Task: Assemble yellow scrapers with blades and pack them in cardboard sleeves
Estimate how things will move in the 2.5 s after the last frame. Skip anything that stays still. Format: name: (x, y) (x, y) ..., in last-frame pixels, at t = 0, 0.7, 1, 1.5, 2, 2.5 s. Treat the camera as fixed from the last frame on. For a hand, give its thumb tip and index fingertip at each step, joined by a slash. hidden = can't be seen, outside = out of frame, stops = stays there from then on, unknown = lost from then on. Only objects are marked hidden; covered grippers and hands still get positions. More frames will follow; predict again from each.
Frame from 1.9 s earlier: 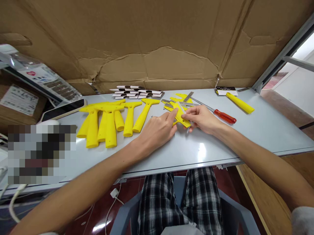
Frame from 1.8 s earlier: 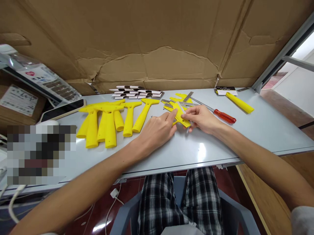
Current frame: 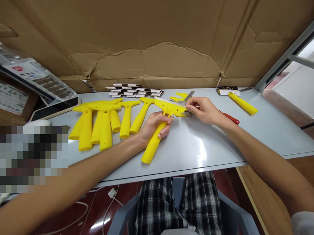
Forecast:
yellow scraper with blade: (159, 131) (160, 138) stops
left hand: (171, 118)/(167, 122) (173, 122)/(170, 127) stops
right hand: (185, 107)/(187, 109) (179, 109)/(180, 114) (177, 111)/(179, 115) stops

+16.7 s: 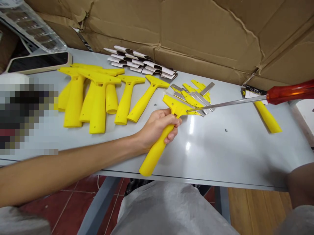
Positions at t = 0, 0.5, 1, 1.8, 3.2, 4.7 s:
yellow scraper with blade: (162, 138) (161, 135) (159, 132) (157, 126) (136, 94) (166, 142)
red-handled screwdriver: hidden hidden (256, 132) (239, 111) (243, 116) (243, 116)
left hand: (182, 122)/(177, 124) (182, 121)/(176, 122) (178, 114)/(173, 114) (175, 103)/(174, 107) (142, 56)/(141, 52) (189, 123)/(185, 121)

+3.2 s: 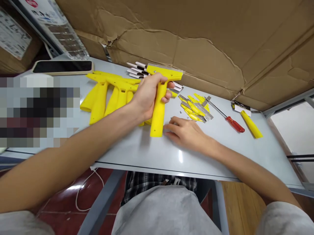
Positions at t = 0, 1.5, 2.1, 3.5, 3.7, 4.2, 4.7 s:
yellow scraper with blade: (160, 101) (179, 140) (175, 137) (175, 139) (175, 138) (171, 117) (168, 109)
left hand: (171, 76)/(169, 73) (197, 125)/(193, 125) (192, 121)/(189, 125) (190, 122)/(187, 124) (192, 122)/(188, 123) (191, 114)/(189, 103) (184, 105)/(183, 95)
right hand: (168, 131)/(165, 130) (206, 111)/(203, 112) (197, 120)/(194, 121) (192, 119)/(193, 115) (195, 117)/(195, 114) (205, 110)/(203, 109) (195, 122)/(191, 122)

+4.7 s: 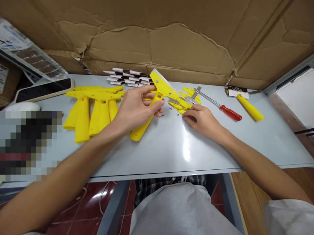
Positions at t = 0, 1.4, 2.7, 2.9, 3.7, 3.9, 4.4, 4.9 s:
yellow scraper with blade: (151, 111) (166, 128) (170, 132) (170, 131) (171, 134) stops
left hand: (167, 103)/(165, 92) (178, 129)/(185, 122) (182, 120)/(182, 113) (181, 118)/(181, 112) (184, 120)/(180, 114) stops
right hand: (187, 117)/(183, 118) (189, 120)/(184, 114) (192, 110)/(195, 105) (193, 107)/(196, 103) (184, 112)/(186, 112) stops

